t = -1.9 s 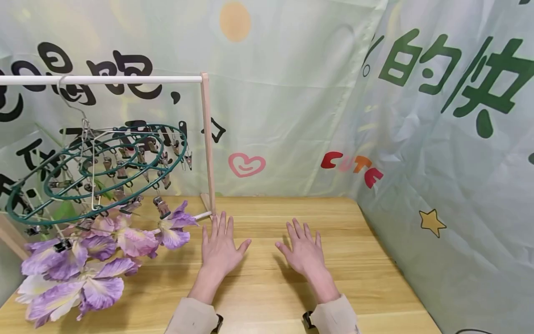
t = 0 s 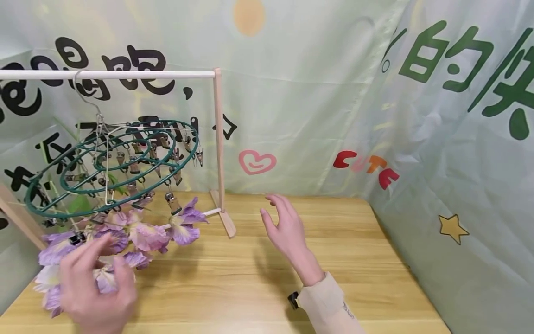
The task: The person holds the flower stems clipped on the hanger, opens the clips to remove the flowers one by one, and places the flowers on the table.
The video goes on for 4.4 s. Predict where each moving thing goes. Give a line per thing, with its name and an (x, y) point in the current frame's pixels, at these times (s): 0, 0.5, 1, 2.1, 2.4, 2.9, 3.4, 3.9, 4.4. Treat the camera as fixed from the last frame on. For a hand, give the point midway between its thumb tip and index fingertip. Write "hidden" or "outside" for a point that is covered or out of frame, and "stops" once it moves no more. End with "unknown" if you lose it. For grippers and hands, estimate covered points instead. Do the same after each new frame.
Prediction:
wooden rack with white top bar: (108, 74) (108, 74) (108, 74) (105, 75) (111, 75) (129, 76) (164, 78) (192, 78) (221, 79)
round green clip hanger: (117, 163) (117, 163) (117, 163) (117, 165) (124, 163) (144, 162) (171, 160) (195, 158) (217, 155)
purple iris flowers: (121, 246) (121, 246) (121, 246) (113, 252) (116, 251) (142, 247) (175, 242) (216, 235) (247, 223)
right hand: (268, 204) (250, 178) (235, 159) (225, 157) (229, 159) (244, 163) (265, 166) (286, 168) (304, 168)

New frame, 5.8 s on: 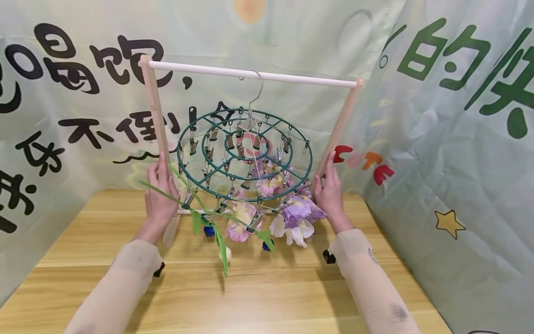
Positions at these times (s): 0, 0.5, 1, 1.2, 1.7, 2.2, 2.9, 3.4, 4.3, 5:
blue tulip with green stem: (244, 225) (237, 224) (234, 228) (234, 228) (234, 228) (234, 228) (234, 228) (228, 228) (223, 229) (224, 229)
left hand: (167, 164) (167, 166) (160, 176) (151, 179) (151, 193) (185, 214) (222, 218) (221, 212) stops
right hand: (329, 163) (329, 165) (329, 168) (330, 170) (317, 181) (292, 205) (254, 221) (245, 216) (242, 227) (243, 227)

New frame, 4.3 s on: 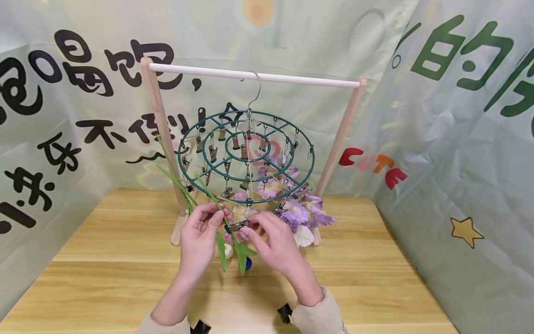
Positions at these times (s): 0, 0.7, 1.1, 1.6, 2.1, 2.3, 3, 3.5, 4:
blue tulip with green stem: (229, 230) (230, 230) (230, 231) (231, 231) (227, 234) (220, 236) (190, 243) (169, 244) (153, 251)
left hand: (225, 211) (226, 212) (227, 212) (225, 212) (216, 214) (208, 214) (175, 211) (163, 206) (160, 205)
right hand: (248, 228) (250, 229) (251, 229) (252, 229) (259, 224) (260, 221) (259, 226) stops

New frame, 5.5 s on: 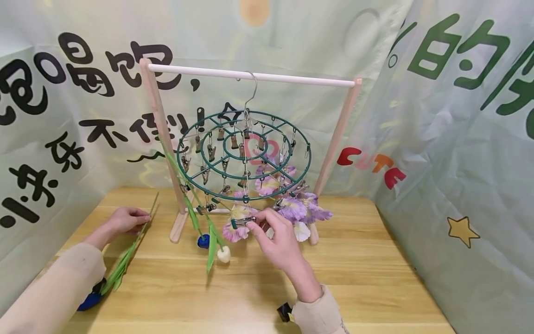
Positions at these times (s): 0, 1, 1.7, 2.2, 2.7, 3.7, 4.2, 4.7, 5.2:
blue tulip with green stem: (129, 255) (130, 254) (130, 255) (100, 261) stops
left hand: (151, 218) (151, 223) (151, 224) (152, 212) (157, 192) (176, 183) (189, 185) stops
right hand: (254, 225) (253, 225) (253, 224) (253, 221) (253, 217) (229, 219) (215, 208) stops

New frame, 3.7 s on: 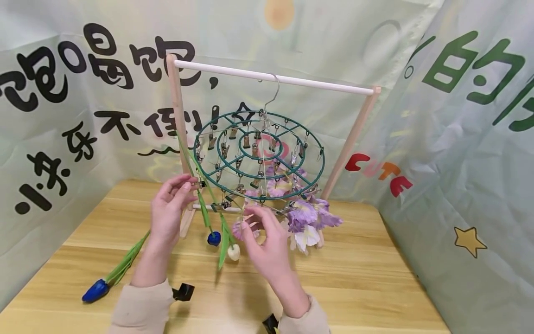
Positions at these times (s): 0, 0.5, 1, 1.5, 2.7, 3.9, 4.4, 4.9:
white tulip with green stem: (220, 213) (220, 213) (216, 211) (214, 212) (213, 213) (198, 216) (180, 218) (166, 221)
left hand: (193, 179) (205, 182) (208, 185) (207, 186) (207, 186) (186, 179) (175, 177) (168, 179)
right hand: (246, 217) (230, 206) (226, 206) (226, 208) (227, 210) (234, 207) stops

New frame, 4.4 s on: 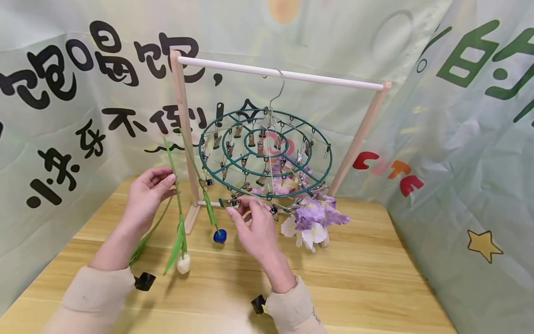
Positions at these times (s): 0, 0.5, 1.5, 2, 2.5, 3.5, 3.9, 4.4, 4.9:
white tulip with green stem: (180, 215) (167, 218) (163, 230) (161, 238) stops
left hand: (178, 174) (172, 176) (177, 191) (179, 206) (181, 212) (180, 196) (182, 176) (191, 161) (193, 160)
right hand: (236, 205) (236, 204) (236, 205) (236, 206) (236, 206) (235, 203) (236, 201) (237, 203) (212, 210)

